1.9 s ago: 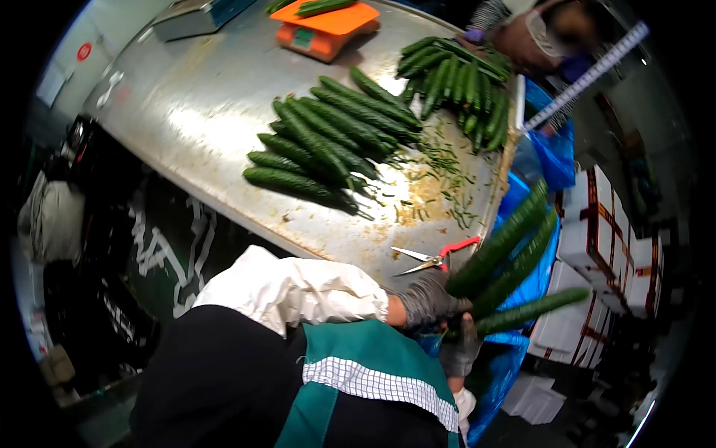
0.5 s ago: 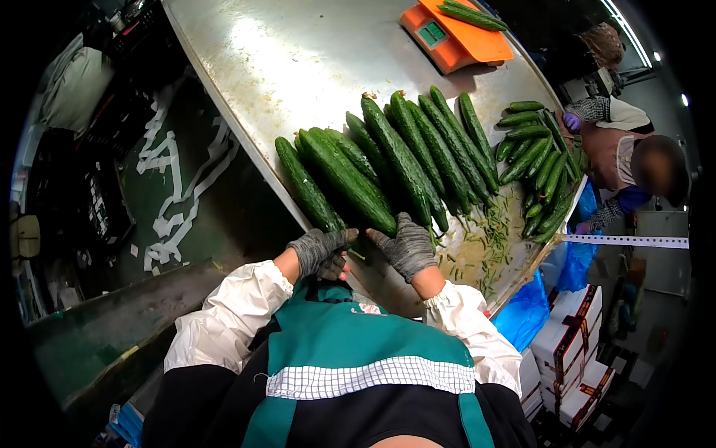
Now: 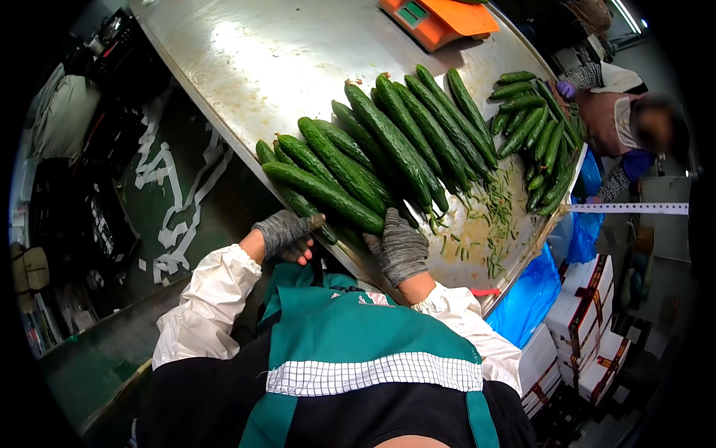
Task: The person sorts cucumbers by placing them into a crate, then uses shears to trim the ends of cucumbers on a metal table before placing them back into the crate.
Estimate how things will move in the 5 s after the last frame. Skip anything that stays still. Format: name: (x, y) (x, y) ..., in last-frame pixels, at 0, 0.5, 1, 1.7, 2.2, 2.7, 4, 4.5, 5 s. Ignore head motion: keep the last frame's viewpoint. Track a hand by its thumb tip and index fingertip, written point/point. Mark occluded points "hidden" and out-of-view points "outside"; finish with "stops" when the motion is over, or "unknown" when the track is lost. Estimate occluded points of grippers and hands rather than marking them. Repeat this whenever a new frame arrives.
red-handled shears: (481, 292) (481, 292) (467, 302) (501, 290) (516, 236) (506, 231) (508, 217) (499, 211) (510, 228)
long green cucumber: (324, 197) (334, 204) (349, 218) stops
long green cucumber: (293, 195) (297, 193) (332, 206) hidden hidden hidden hidden hidden hidden
left hand: (324, 216)/(309, 247) (319, 204)/(282, 217) (356, 141)/(337, 153) (488, 152)/(500, 145) (488, 156)/(494, 144) (486, 163)/(486, 151) (490, 162)/(494, 153) stops
right hand: (366, 237)/(395, 208) (381, 260)/(406, 225) (452, 329)/(471, 314) (484, 313)/(497, 294) (493, 267)/(491, 240) (474, 254)/(480, 242) (489, 232)/(485, 231) (477, 225)/(472, 225) (479, 239)/(479, 235)

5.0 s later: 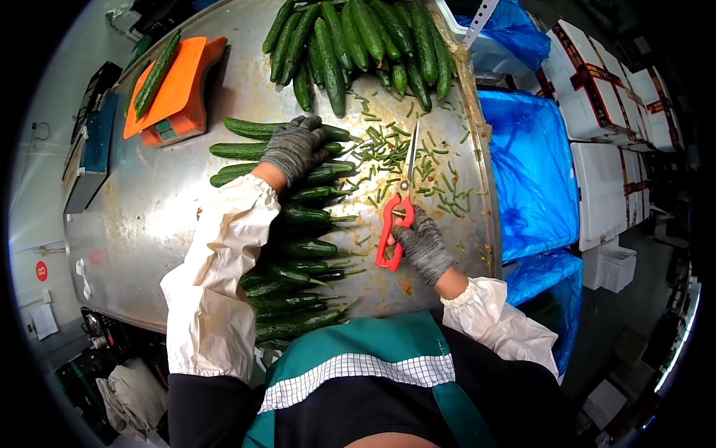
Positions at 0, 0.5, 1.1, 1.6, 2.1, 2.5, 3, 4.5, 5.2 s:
red-handled shears: (404, 188) (428, 164) (461, 165) (423, 149) (412, 175) (399, 181) (363, 179) (384, 219) (377, 216)
left hand: (328, 150)/(328, 132) (397, 219)/(386, 207) (390, 226)/(387, 222) (387, 191)/(394, 202) (412, 222)/(398, 206) (327, 172)/(326, 159) (280, 139)/(270, 132) (299, 156)/(282, 139) (299, 180)/(290, 158)
right hand: (393, 227)/(393, 218) (407, 199)/(406, 198) (434, 188)/(425, 195) (429, 195)/(415, 192) (413, 212)/(401, 204) (395, 225)/(398, 203) (366, 207)/(368, 205) (388, 256)/(393, 240) (378, 252)/(385, 237)

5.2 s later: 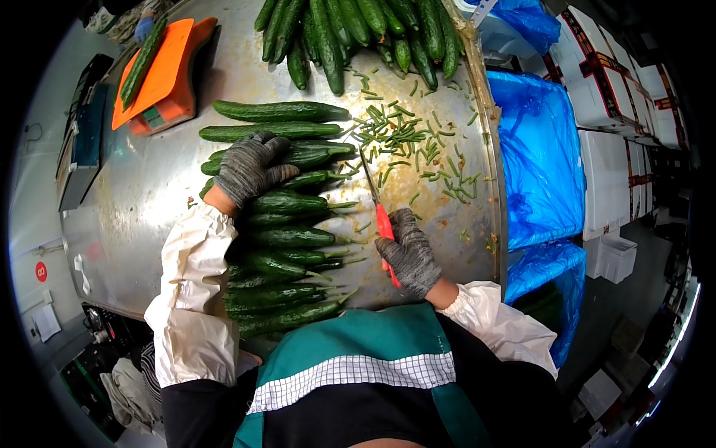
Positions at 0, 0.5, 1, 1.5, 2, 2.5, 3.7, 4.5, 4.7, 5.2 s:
red-handled shears: (378, 203) (377, 221) (368, 202) (369, 200) (364, 203) (391, 247) (388, 231) (361, 224) (361, 223) (405, 248)
right hand: (379, 242)/(386, 225) (383, 263)/(396, 232) (377, 248)/(388, 215) (379, 244)/(389, 211) (370, 245)/(383, 216) (406, 290)/(405, 265) (401, 264)/(398, 253) (369, 256)/(370, 247) (367, 256)/(369, 247) (413, 293)/(415, 271)

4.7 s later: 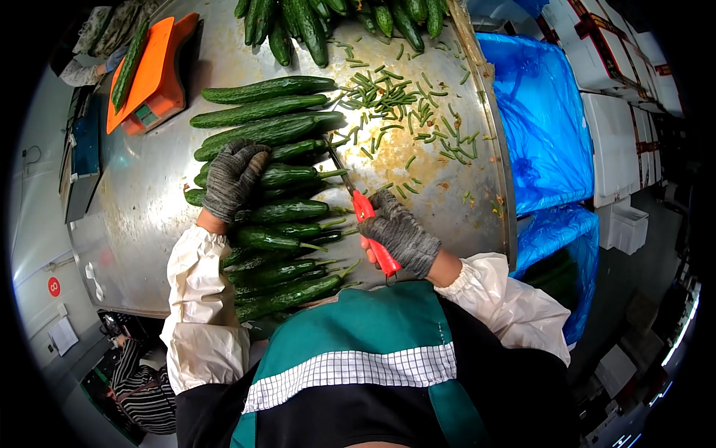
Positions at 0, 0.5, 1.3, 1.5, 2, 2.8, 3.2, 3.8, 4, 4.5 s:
red-handled shears: (352, 189) (401, 211) (359, 231) (358, 230) (370, 234) (355, 217) (420, 198) (372, 210) (363, 209) (352, 204)
long green cucumber: (257, 178) (255, 179) (254, 176) (254, 177) (253, 172) (253, 172) (238, 169) (235, 160) (236, 158) (242, 157)
left hand: (262, 158)/(265, 148) (269, 192)/(260, 156) (270, 192)/(260, 157) (271, 192)/(260, 158) (268, 189)/(254, 156) (268, 188)/(255, 155) (255, 186)/(237, 150) (261, 193)/(274, 168) (265, 196)/(276, 171) (287, 196)/(288, 172)
right hand: (361, 223)/(364, 214) (413, 260)/(414, 236) (378, 271)/(375, 253) (375, 270)/(373, 251) (382, 276)/(386, 254) (367, 258)/(371, 239) (420, 239)/(429, 221) (387, 251)/(393, 220) (375, 247)/(383, 213) (368, 240)/(374, 210)

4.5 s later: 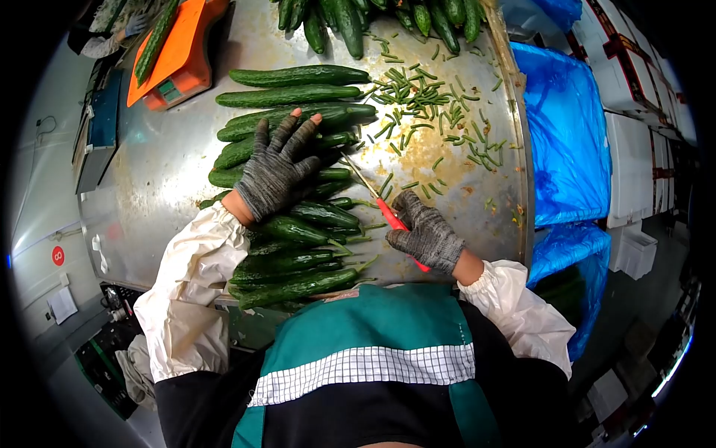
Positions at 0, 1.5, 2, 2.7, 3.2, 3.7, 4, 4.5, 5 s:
red-handled shears: (377, 198) (424, 233) (388, 232) (377, 224) (400, 234) (394, 257) (383, 252) (396, 245) (409, 274)
long green cucumber: (274, 224) (256, 222) (262, 223) (263, 224) (263, 224) (264, 229) stops
left hand: (312, 184)/(316, 160) (282, 249)/(278, 206) (296, 244)/(292, 206) unknown
right hand: (390, 237)/(398, 207) (441, 271)/(443, 245) (409, 257)/(404, 250) (388, 252)/(392, 244) (416, 264)/(415, 249) (413, 293)/(410, 281) (397, 283)/(403, 274) (407, 276)/(410, 267) (436, 304)/(425, 286)

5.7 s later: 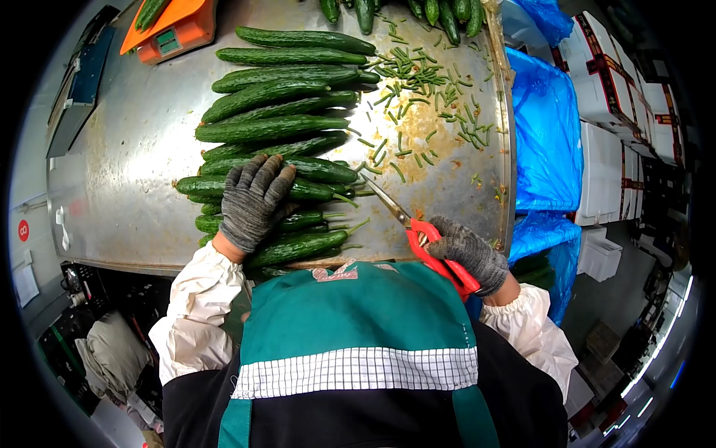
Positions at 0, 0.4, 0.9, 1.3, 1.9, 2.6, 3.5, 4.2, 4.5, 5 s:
red-handled shears: (406, 221) (421, 232) (392, 231) (385, 224) (386, 225) (399, 214) (396, 225) (389, 224) (410, 217) (582, 190)
long green cucumber: (255, 188) (254, 194) (254, 196) (254, 197) (257, 199) (268, 197) (260, 197) (258, 196) (260, 197) hidden
right hand: (428, 260)/(416, 238) (445, 277)/(434, 251) (416, 272)/(409, 256) (412, 270)/(405, 263) (414, 271)/(404, 262) (424, 237)/(414, 248) (422, 258)/(417, 248) (413, 260)/(410, 246) (430, 253)/(427, 238) (541, 198)/(559, 188)

